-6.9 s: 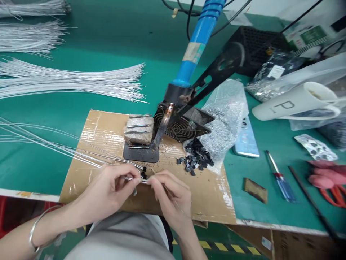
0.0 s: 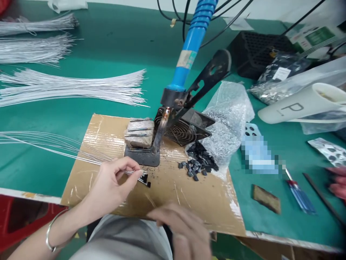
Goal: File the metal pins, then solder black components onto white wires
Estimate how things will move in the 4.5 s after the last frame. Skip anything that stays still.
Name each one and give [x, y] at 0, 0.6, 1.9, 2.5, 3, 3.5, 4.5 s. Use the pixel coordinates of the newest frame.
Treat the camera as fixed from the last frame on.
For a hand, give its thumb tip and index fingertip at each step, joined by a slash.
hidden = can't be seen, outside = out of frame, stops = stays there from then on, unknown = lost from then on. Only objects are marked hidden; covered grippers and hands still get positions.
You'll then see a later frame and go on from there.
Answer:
pair of white wires: [73, 157] [72, 159] [75, 158] [75, 159] [75, 168] stops
left hand: [138, 171]/[140, 176] [141, 172]/[140, 178] [144, 178]/[140, 185] [141, 176]/[138, 183] [141, 175]/[139, 181] [142, 172]/[139, 177] [142, 171]/[140, 177]
right hand: [178, 232]/[154, 217] [165, 181]/[156, 181] [151, 181]/[147, 186] [153, 179]/[148, 182] [153, 175]/[148, 181] [151, 176]/[146, 175] [150, 177]/[145, 177]

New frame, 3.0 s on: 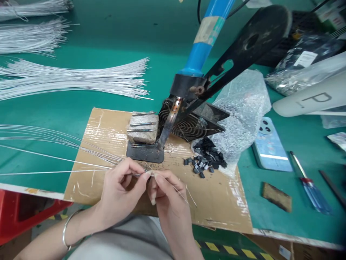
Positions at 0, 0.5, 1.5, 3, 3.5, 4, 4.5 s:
pair of white wires: [74, 166] [74, 168] [75, 167] [75, 168] [75, 167] [75, 164] [78, 160]
thin silver solder wire: [181, 190] [178, 191] [179, 192] [181, 191] [210, 198] [210, 194] [184, 186]
small black component: hidden hidden hidden hidden [191, 166] [192, 160] [157, 171]
left hand: [144, 173]/[142, 179] [145, 169]/[143, 174] [146, 169]/[143, 174] [146, 172]/[145, 176] [144, 170]/[146, 173] [144, 168]/[144, 172] [149, 169]/[149, 175]
right hand: [158, 174]/[152, 179] [156, 175]/[151, 173] [154, 175]/[149, 174] [155, 176]/[151, 178] [185, 159]/[193, 163] [192, 162]/[191, 162] [161, 168]/[159, 168]

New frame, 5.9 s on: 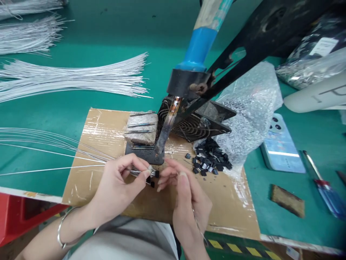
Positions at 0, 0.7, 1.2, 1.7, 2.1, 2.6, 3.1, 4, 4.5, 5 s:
pair of white wires: [74, 162] [74, 161] [75, 158] [76, 156] [77, 153] [76, 152] [76, 149] stops
thin silver solder wire: [194, 212] [186, 205] [185, 201] [187, 197] [189, 195] [190, 196] [190, 197] [189, 197] [186, 196] [186, 198]
small black component: [156, 173] [156, 169] [156, 163] [156, 159] stops
left hand: [149, 171]/[148, 177] [149, 167]/[148, 172] [148, 163]/[148, 168] [147, 158]/[148, 162] stops
right hand: [180, 171]/[165, 161] [173, 183]/[173, 193] [168, 174]/[168, 187] [166, 171]/[169, 182] [167, 168]/[171, 181] [168, 171]/[172, 181] [168, 170]/[173, 181] [166, 171]/[170, 181] stops

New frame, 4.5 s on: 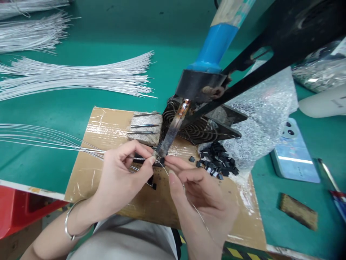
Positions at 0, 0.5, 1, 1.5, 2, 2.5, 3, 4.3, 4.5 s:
thin silver solder wire: [190, 202] [190, 203] [189, 204] [189, 204] [188, 204] [187, 204] [186, 205] [184, 207] [184, 207]
right hand: [167, 176]/[172, 186] [168, 175]/[172, 184] [168, 177]/[172, 185] [168, 174]/[172, 184] [168, 173]/[171, 183] [167, 174]/[169, 183] [168, 175]/[169, 183] [164, 177]/[166, 180] [162, 178]/[165, 180]

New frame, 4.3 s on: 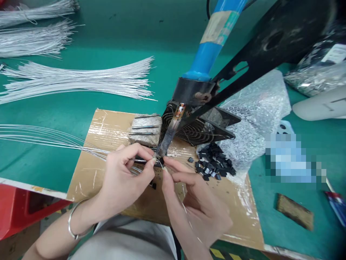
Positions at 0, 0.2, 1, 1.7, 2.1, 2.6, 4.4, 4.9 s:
thin silver solder wire: [183, 204] [182, 204] [182, 204] [181, 203] [181, 203] [192, 205] hidden [234, 209]
small black component: [161, 161] [161, 161] [161, 161] [161, 162] [161, 162] [158, 166] [153, 177] [153, 177]
left hand: [150, 160]/[151, 168] [150, 159]/[151, 168] [150, 160]/[151, 168] [150, 160]/[151, 168] [150, 159]/[153, 167] [148, 165]/[150, 172] [76, 87]/[79, 92] [97, 86]/[95, 80]
right hand: [163, 176]/[166, 179] [162, 177]/[165, 178] [162, 175]/[166, 176] [162, 174]/[166, 175] [162, 175]/[165, 176] [173, 174]/[178, 175] [225, 175]/[206, 173] [221, 175]/[205, 171]

